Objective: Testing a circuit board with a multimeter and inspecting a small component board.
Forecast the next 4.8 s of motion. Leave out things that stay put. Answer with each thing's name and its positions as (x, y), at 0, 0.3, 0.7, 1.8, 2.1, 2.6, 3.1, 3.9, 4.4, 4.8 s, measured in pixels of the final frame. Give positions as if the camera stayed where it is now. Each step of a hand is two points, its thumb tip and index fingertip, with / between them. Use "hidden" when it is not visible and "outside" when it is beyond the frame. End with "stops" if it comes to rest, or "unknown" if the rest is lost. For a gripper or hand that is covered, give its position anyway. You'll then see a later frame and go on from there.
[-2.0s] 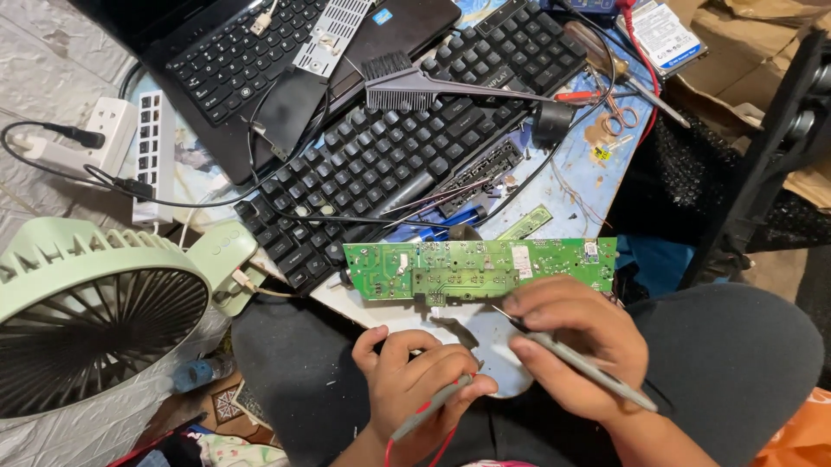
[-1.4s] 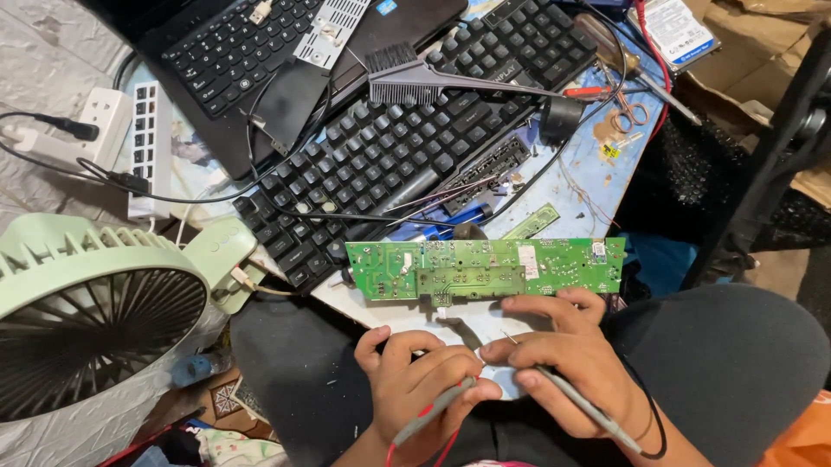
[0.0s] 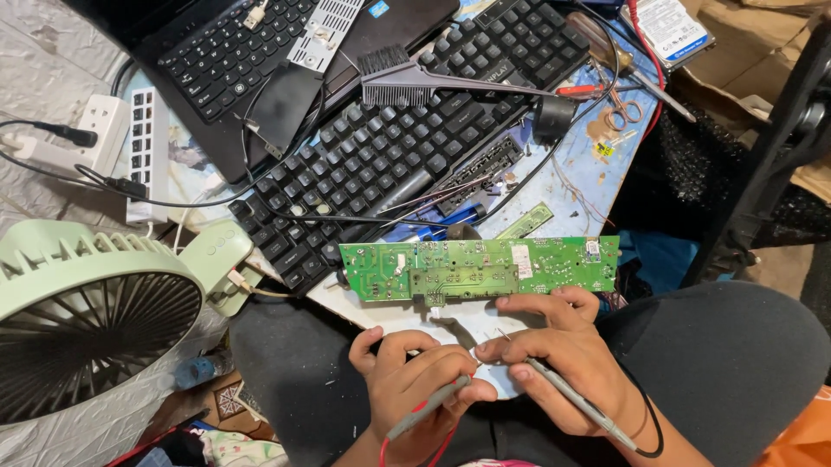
grey multimeter probe with black lead: (575, 398) (575, 397) (575, 398) (518, 359) (512, 357) (512, 357) (511, 358) (500, 431) (639, 396) (557, 325)
grey multimeter probe with red lead: (427, 407) (428, 407) (431, 407) (431, 408) (431, 408) (432, 408) (432, 408) (486, 455) (619, 394) (538, 326)
left hand: (481, 382)/(471, 390) (483, 382)/(470, 391) (490, 382)/(469, 387) (485, 374)/(465, 383) (487, 376)/(463, 385) (485, 368)/(464, 389) (486, 370)/(460, 391) (489, 400)/(498, 405) (395, 314)/(430, 280) (408, 299)/(431, 292)
right hand: (520, 363)/(491, 364) (520, 363)/(495, 366) (520, 363)/(503, 369) (462, 332)/(464, 324) (457, 334)/(461, 323) (455, 334)/(461, 323) (453, 332)/(460, 321) outside/(469, 466) (545, 369)/(570, 347) (498, 301)/(504, 286)

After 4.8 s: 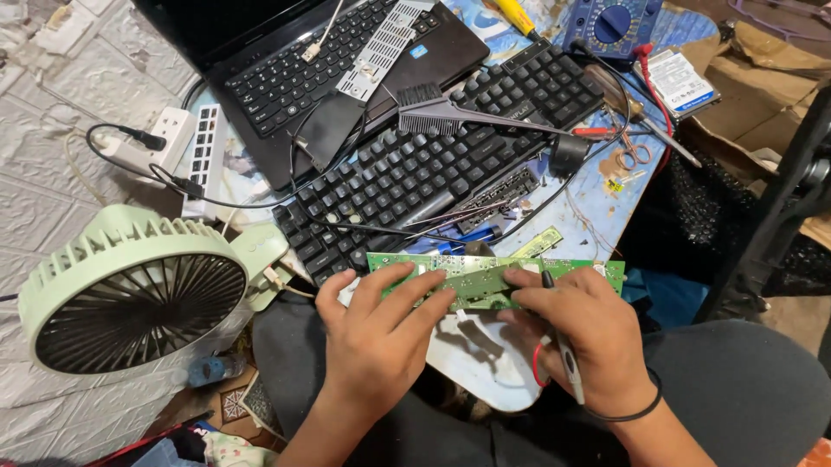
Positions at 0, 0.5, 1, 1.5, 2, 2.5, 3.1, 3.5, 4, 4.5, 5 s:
grey multimeter probe with black lead: (565, 340) (641, 343) (661, 339) (661, 326) (643, 361) (639, 381) (627, 375) (618, 371) (668, 361) (686, 377) (691, 382)
grey multimeter probe with red lead: (547, 340) (612, 344) (648, 352) (658, 335) (618, 380) (615, 392) (603, 383) (595, 383) (637, 369) (662, 393) (670, 399)
small orange and green button board: (480, 287) (508, 333) (544, 357) (572, 351) (511, 333) (532, 342) (528, 349) (530, 353) (503, 339) (555, 337) (568, 354)
short dark ribbon cable: (478, 336) (517, 286) (529, 287) (541, 288) (533, 393) (545, 356) (542, 366) (541, 371) (570, 356) (579, 383) (585, 395)
left hand: (429, 303)/(451, 298) (467, 329)/(474, 308) (495, 362)/(511, 328) (509, 360)/(523, 326) (524, 351)/(529, 330) (534, 359)/(532, 344) (528, 371)/(526, 354) (532, 370)/(525, 359) (510, 357)/(502, 353) (553, 367)/(548, 353) (564, 374)/(568, 340)
right hand: (511, 314)/(517, 300) (539, 328)/(560, 311) (576, 340)/(586, 324) (594, 336)/(600, 322) (549, 399)/(598, 339) (556, 361)/(581, 342) (547, 363)/(567, 346) (549, 360)/(567, 336) (587, 346)/(618, 322) (604, 369)/(636, 350) (606, 381)/(641, 365)

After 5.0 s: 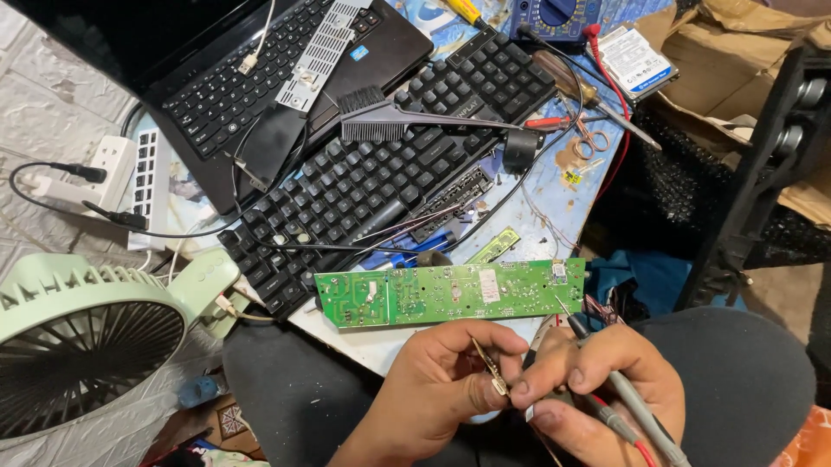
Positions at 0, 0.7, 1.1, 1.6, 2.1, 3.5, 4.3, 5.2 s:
grey multimeter probe with black lead: (628, 396) (625, 401) (628, 405) (628, 408) (629, 412) (605, 407) (600, 379) (595, 379)
grey multimeter probe with red lead: (608, 415) (604, 421) (606, 424) (608, 432) (610, 437) (575, 458) (573, 392) (573, 392)
small orange and green button board: (496, 377) (502, 383) (500, 389) (505, 389) (504, 389) (444, 398) (451, 395) (469, 372)
short dark ribbon cable: (531, 410) (526, 413) (528, 413) (530, 422) (532, 424) (479, 345) hidden (509, 379)
left hand: (510, 389)/(521, 348) (506, 384)/(530, 321) (501, 385)/(529, 318) (500, 396)/(547, 329) (498, 401)/(533, 324) (489, 387)/(499, 381) (463, 373)/(476, 322) (485, 383)/(492, 330)
right hand: (544, 399)/(580, 379) (540, 401)/(576, 383) (543, 403)/(582, 388) (543, 414)/(589, 405) (549, 411)/(592, 401) (521, 412)/(557, 408) (515, 369)/(539, 350) (516, 373)/(543, 341)

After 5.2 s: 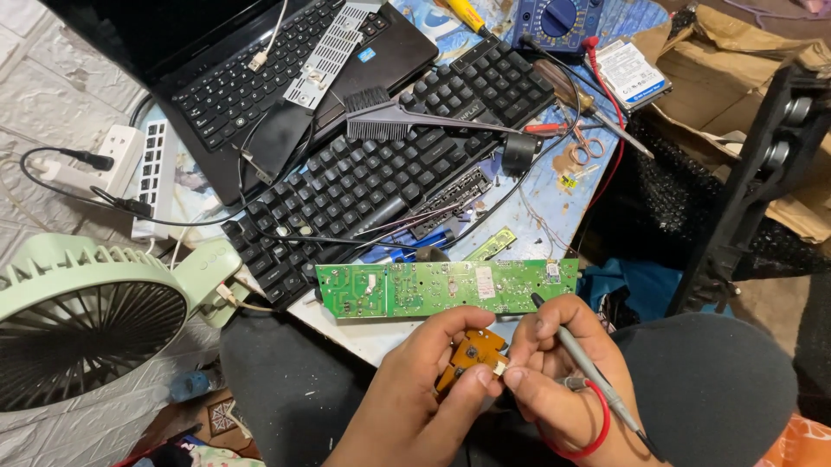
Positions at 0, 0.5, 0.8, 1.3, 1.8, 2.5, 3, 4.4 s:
grey multimeter probe with black lead: (591, 371) (590, 371) (592, 369) (588, 365) (585, 374) (589, 367) (594, 371) (593, 391)
grey multimeter probe with red lead: (569, 383) (565, 382) (568, 380) (563, 376) (557, 378) (562, 379) (561, 381) (570, 402)
small orange and green button board: (470, 359) (469, 360) (469, 359) (453, 353) (462, 356) (477, 366) (475, 369) (465, 352)
left hand: (486, 369)/(493, 321) (486, 368)/(490, 318) (482, 365)/(491, 318) (469, 361)/(473, 308) (476, 367)/(481, 312) (494, 372)/(492, 323) (495, 374)/(492, 331) (481, 362)/(480, 312)
right hand: (515, 364)/(541, 335) (514, 364)/(541, 333) (516, 361)/(545, 332) (511, 365)/(538, 337) (507, 357)/(538, 340) (519, 360)/(545, 334) (520, 361)/(551, 337) (518, 380)/(549, 360)

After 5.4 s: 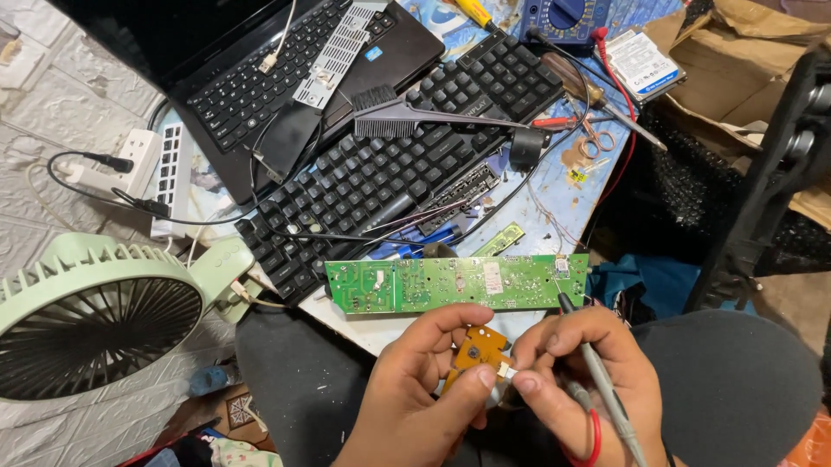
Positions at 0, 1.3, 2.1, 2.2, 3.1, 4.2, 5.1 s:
grey multimeter probe with black lead: (600, 380) (599, 365) (599, 365) (598, 365) (606, 378) (606, 392) (573, 365)
grey multimeter probe with red lead: (576, 392) (575, 381) (572, 375) (571, 376) (577, 382) (579, 404) (557, 369)
small orange and green button board: (475, 357) (484, 364) (482, 364) (486, 368) (485, 353) (470, 355) (430, 335)
short dark ribbon cable: (512, 374) (520, 379) (519, 369) (522, 370) (523, 360) (516, 356) (463, 357)
left hand: (493, 366)/(496, 318) (502, 373)/(500, 332) (500, 373)/(498, 328) (504, 375)/(501, 335) (490, 368)/(478, 313) (487, 365)/(486, 351) (430, 339)/(440, 293)
right hand: (526, 372)/(552, 348) (528, 368)/(548, 338) (523, 357)/(546, 332) (524, 356)/(547, 333) (530, 365)/(561, 337) (524, 383)/(565, 359) (504, 346)/(514, 333)

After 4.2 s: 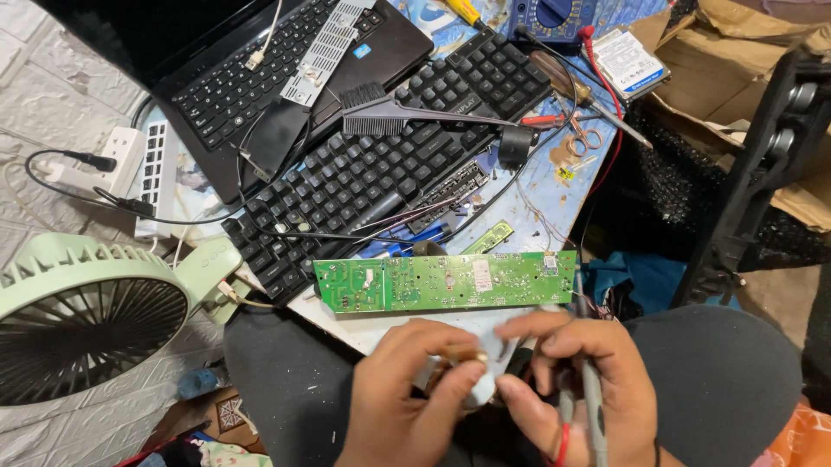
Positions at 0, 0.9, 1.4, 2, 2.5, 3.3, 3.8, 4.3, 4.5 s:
grey multimeter probe with black lead: (592, 387) (560, 361) (539, 364) (528, 356) (561, 363) (596, 435) (572, 427) (524, 391) (519, 388)
grey multimeter probe with red lead: (566, 400) (545, 366) (523, 368) (514, 356) (544, 355) (564, 451) outside (422, 454) (420, 449)
small orange and green button board: (458, 353) (419, 333) (449, 301) (455, 285) (417, 286) stops
short dark ribbon cable: (504, 353) (451, 354) (464, 347) (457, 340) (453, 344) (453, 344) (453, 344) (453, 336) (452, 334)
left hand: (475, 362)/(474, 349) (419, 337)/(429, 291) (439, 303)/(452, 287) (437, 289)/(458, 276) (430, 345)/(434, 337) (503, 414)/(511, 385) (474, 435)/(470, 424) (455, 412)/(455, 399) (457, 410)/(457, 399)
right hand: (512, 379)/(552, 355) (492, 343)/(502, 330) (473, 357)/(493, 345) (471, 345)/(490, 337) (495, 328)/(504, 317) (567, 458)/(559, 429) (508, 409)/(509, 396) (465, 372)/(482, 373) (463, 366)/(482, 370)

